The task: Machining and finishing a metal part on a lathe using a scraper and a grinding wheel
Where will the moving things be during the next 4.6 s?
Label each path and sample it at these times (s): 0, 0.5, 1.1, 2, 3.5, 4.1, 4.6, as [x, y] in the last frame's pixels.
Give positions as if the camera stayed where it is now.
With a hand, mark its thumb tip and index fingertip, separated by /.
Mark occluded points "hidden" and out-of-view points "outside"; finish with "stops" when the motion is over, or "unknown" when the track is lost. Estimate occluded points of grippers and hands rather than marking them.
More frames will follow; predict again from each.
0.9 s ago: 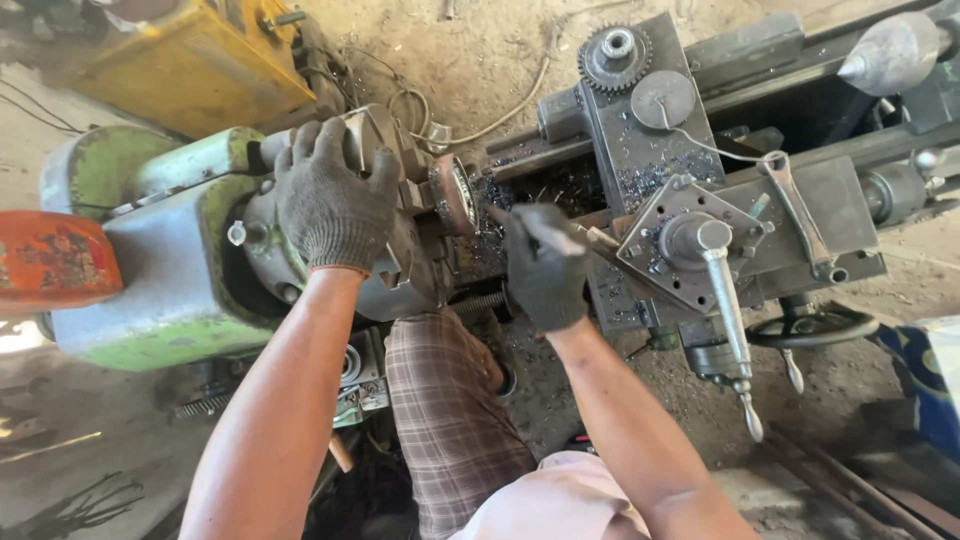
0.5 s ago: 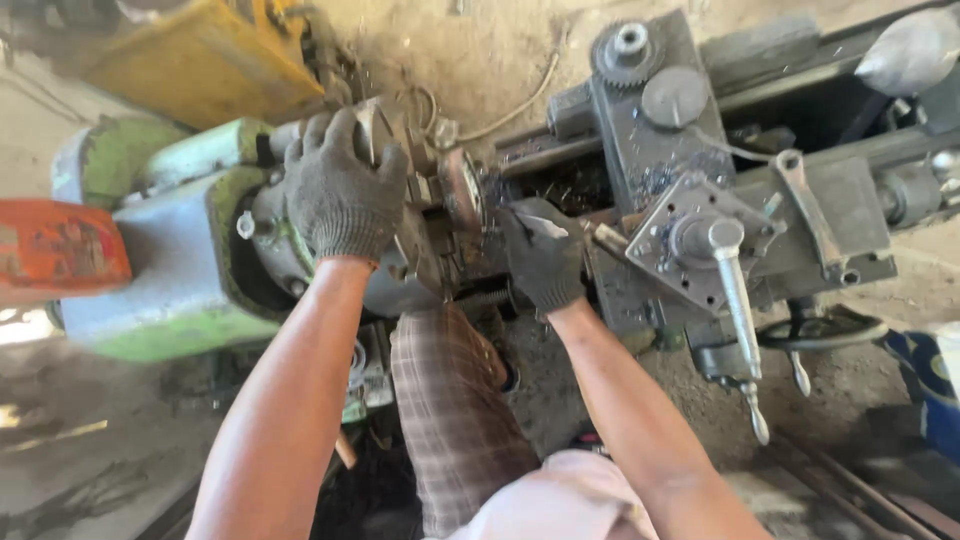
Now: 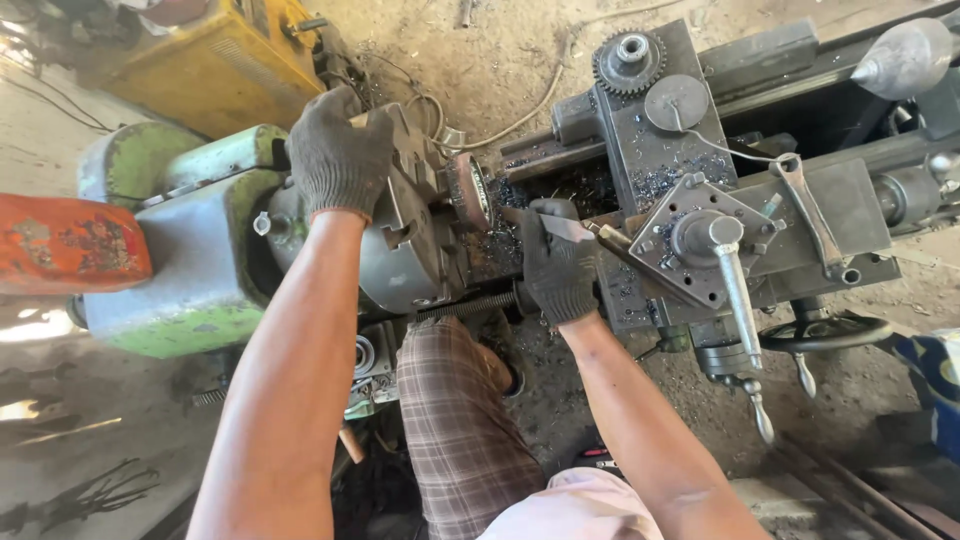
flat metal hand scraper: [555, 225] [556, 237] [533, 229] [548, 187] [534, 203] [528, 215] [522, 192]
left hand: [373, 114]/[348, 138] [398, 173]/[373, 129] [402, 173]/[375, 128] [394, 169]/[375, 133] [398, 168]/[376, 135] [398, 167]/[375, 128] [395, 145]/[379, 141]
right hand: [527, 213]/[517, 213] [517, 216]/[522, 211] [495, 218]/[502, 216] [509, 191]/[516, 197] [505, 200]/[505, 203] [503, 205]/[502, 211] [501, 183]/[493, 187]

